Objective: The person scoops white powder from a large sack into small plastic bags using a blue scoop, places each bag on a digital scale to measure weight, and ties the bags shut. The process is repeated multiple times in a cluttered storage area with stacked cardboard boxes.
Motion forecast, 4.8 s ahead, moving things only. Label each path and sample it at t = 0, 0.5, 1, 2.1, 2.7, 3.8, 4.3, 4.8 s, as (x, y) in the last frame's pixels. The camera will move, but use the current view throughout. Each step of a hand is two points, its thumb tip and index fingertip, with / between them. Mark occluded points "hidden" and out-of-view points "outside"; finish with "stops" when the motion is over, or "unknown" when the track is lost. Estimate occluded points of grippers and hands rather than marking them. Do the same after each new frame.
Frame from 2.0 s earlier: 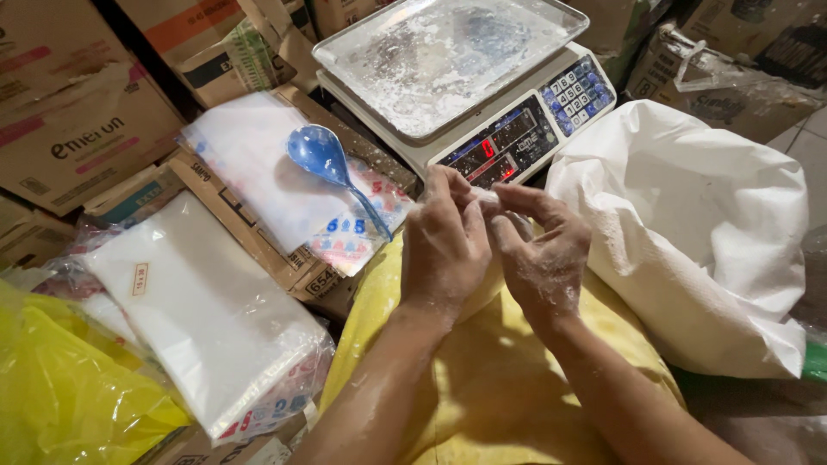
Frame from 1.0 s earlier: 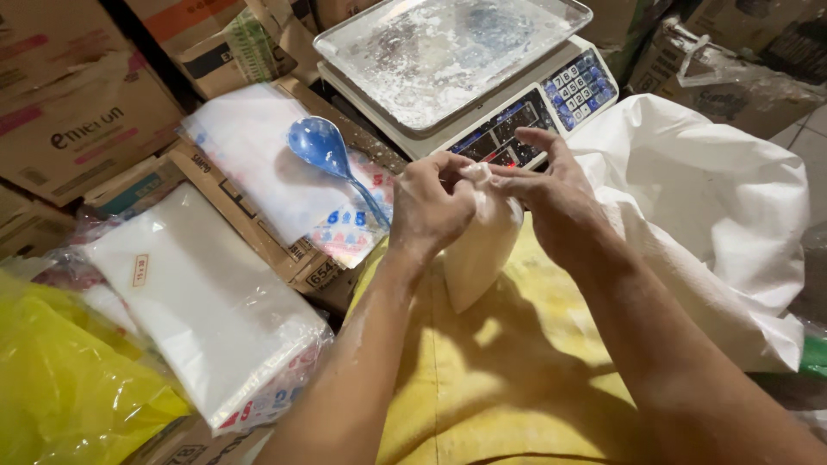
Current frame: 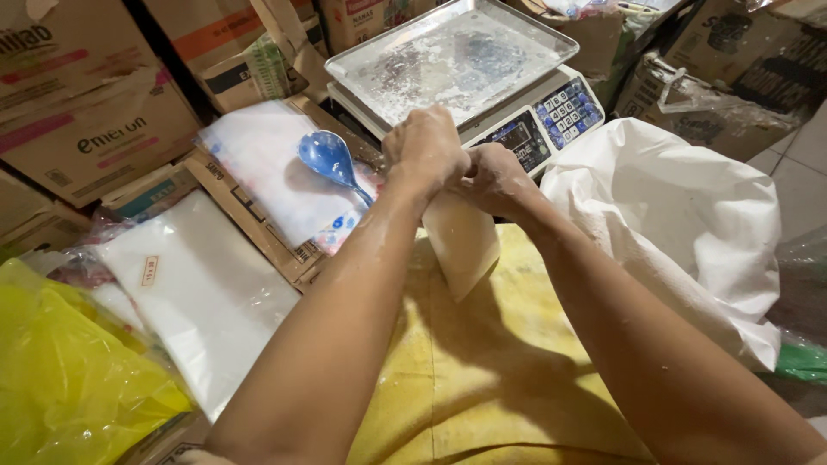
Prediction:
small tied plastic bag of white powder: (461, 240) (465, 237) (475, 243) (505, 222) (692, 204) outside outside hidden
left hand: (461, 163)/(444, 144) (445, 177)/(446, 157) (463, 179)/(471, 181) (497, 203)/(453, 180) (711, 169)/(661, 129) outside outside (787, 352)/(767, 360)
right hand: (448, 185)/(457, 181) (456, 163)/(463, 183) (477, 139)/(474, 172) (526, 255)/(525, 200) (714, 228)/(702, 186) outside outside outside

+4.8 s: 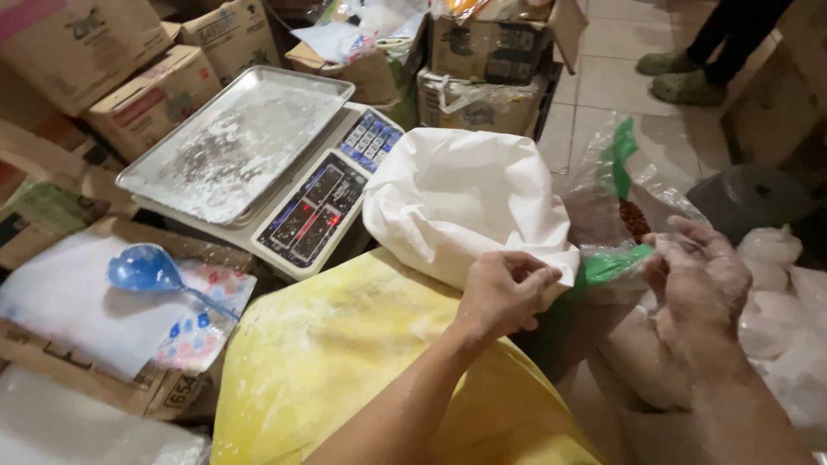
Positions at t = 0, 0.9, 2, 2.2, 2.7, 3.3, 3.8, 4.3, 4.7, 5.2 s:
open clear plastic bag: hidden hidden hidden hidden (158, 343) (142, 343) (176, 351) (203, 319) (211, 299) (255, 256)
left hand: (552, 274)/(550, 284) (377, 291)/(355, 271) (184, 351)/(175, 337) (153, 353)/(140, 334) (146, 349)/(151, 344) (140, 339)/(120, 343) (162, 339)/(157, 348) (169, 341)/(160, 336) (160, 298)/(174, 304) (229, 252)/(227, 239)
right hand: (660, 239)/(672, 223) (397, 320)/(387, 282) (267, 324)/(257, 310) (206, 330)/(190, 307) (188, 313)/(171, 294) (175, 300)/(169, 281) (180, 313)/(182, 321) (246, 291)/(230, 292) (232, 256)/(232, 257) (291, 259)/(271, 244)

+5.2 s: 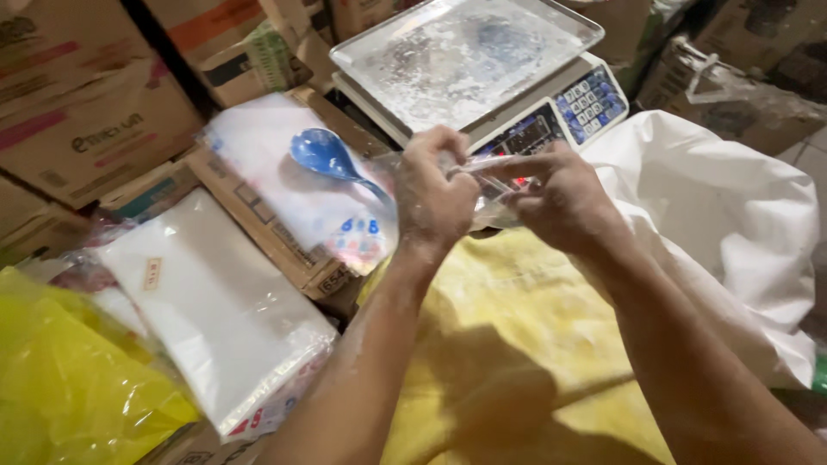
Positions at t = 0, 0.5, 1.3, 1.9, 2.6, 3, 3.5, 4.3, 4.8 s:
open clear plastic bag: (478, 187) (538, 202) (488, 196) (478, 199) (507, 170) (481, 196) (504, 188) (485, 163) (468, 168)
large translucent white scoop: hidden hidden hidden (633, 206) (669, 204) (648, 210) (644, 218) stops
left hand: (463, 175)/(467, 160) (541, 192)/(550, 178) (570, 177)/(538, 172) (614, 187)/(548, 195) (614, 178)/(600, 166) (610, 187)/(574, 190) (616, 167)/(605, 174) (559, 155)/(552, 139) (544, 152)/(555, 152)
right hand: (506, 205)/(491, 180) (680, 202)/(664, 198) (619, 227)/(607, 210) (632, 264)/(617, 217) (661, 233)/(681, 178) (652, 245)/(665, 191) (648, 260)/(642, 203) (628, 269)/(624, 243) (622, 270)/(624, 251)

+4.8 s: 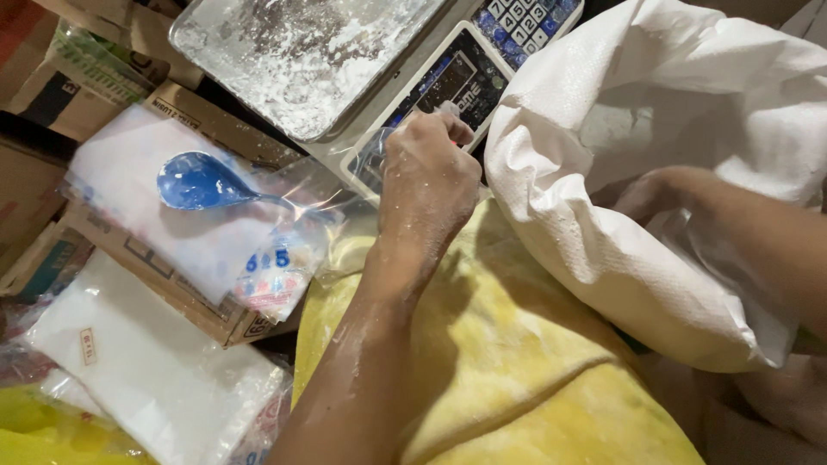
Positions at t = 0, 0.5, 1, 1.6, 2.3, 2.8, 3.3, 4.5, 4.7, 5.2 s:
open clear plastic bag: (351, 194) (365, 172) (377, 165) (471, 133) (472, 132) (507, 151) (595, 183) (539, 153) (537, 147) (700, 173)
large translucent white scoop: (618, 145) (625, 126) (618, 148) (616, 174) (622, 175) (639, 171) (707, 158) outside outside outside
left hand: (448, 147)/(466, 138) (477, 145)/(460, 126) (454, 103)/(449, 125) (454, 146)/(481, 137) (482, 136)/(473, 130) (533, 167)/(499, 151) (593, 136)/(600, 146) (758, 111)/(776, 102) (781, 100)/(803, 84) outside
right hand: (601, 208)/(603, 182) (597, 206)/(602, 187) (603, 203)/(609, 190) (647, 188)/(624, 201) (706, 159)/(675, 159) (689, 172)/(680, 174) (825, 146)/(808, 140) outside outside outside

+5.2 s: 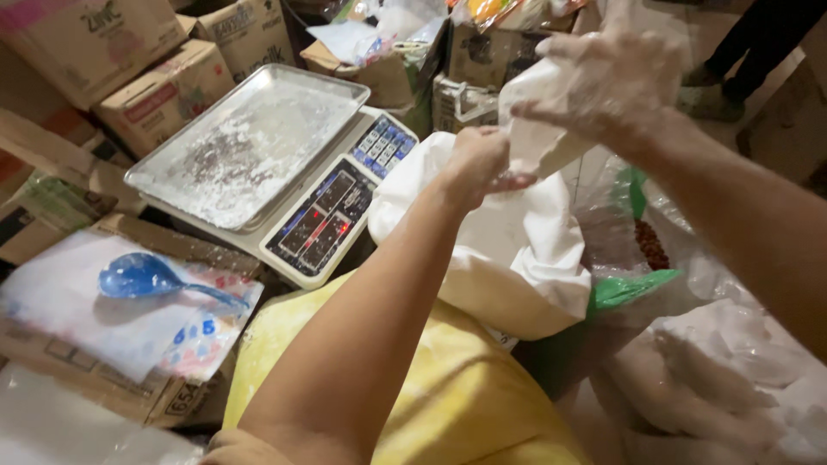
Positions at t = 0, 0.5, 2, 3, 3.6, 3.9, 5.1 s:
open clear plastic bag: (485, 207) (491, 208) (499, 205) (469, 206) (484, 199) (491, 178) (183, 117)
large translucent white scoop: (549, 116) (554, 104) (538, 77) (535, 237) hidden hidden hidden
left hand: (513, 145)/(520, 136) (512, 145)/(526, 127) (498, 131)/(510, 103) (453, 149)/(462, 134) (464, 167)/(463, 173) (452, 131)/(454, 139) (121, 59)/(115, 49)
right hand: (521, 121)/(563, 50) (520, 100)/(554, 30) (514, 77)/(587, 77) (499, 144)/(505, 162) (506, 140)/(505, 123) (521, 90)/(527, 66) (181, 18)/(183, 4)

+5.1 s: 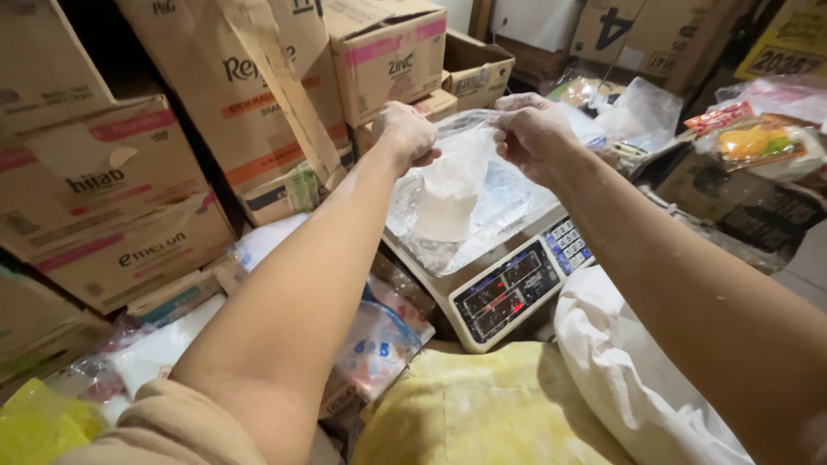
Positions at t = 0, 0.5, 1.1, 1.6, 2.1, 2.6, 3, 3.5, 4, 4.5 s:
blue plastic scoop: (371, 297) (371, 297) (371, 297) (371, 297) (334, 285) (362, 280) (432, 287) (686, 313) (661, 365) (625, 351)
left hand: (431, 128)/(429, 119) (441, 131)/(452, 129) (454, 136)/(440, 129) (460, 126)/(456, 128) (391, 213)/(394, 215) (347, 298)/(338, 266) (409, 288)/(395, 269) (597, 316)/(588, 293) (678, 378)/(682, 352) (638, 358)/(646, 328)
right hand: (495, 115)/(500, 104) (531, 173)/(537, 169) (546, 255)/(552, 252) (396, 303)/(398, 291) (372, 324)/(383, 308) (385, 313)/(399, 305) (466, 310)/(466, 300) (723, 358)/(717, 356) (686, 383)/(682, 388) (618, 362)/(625, 363)

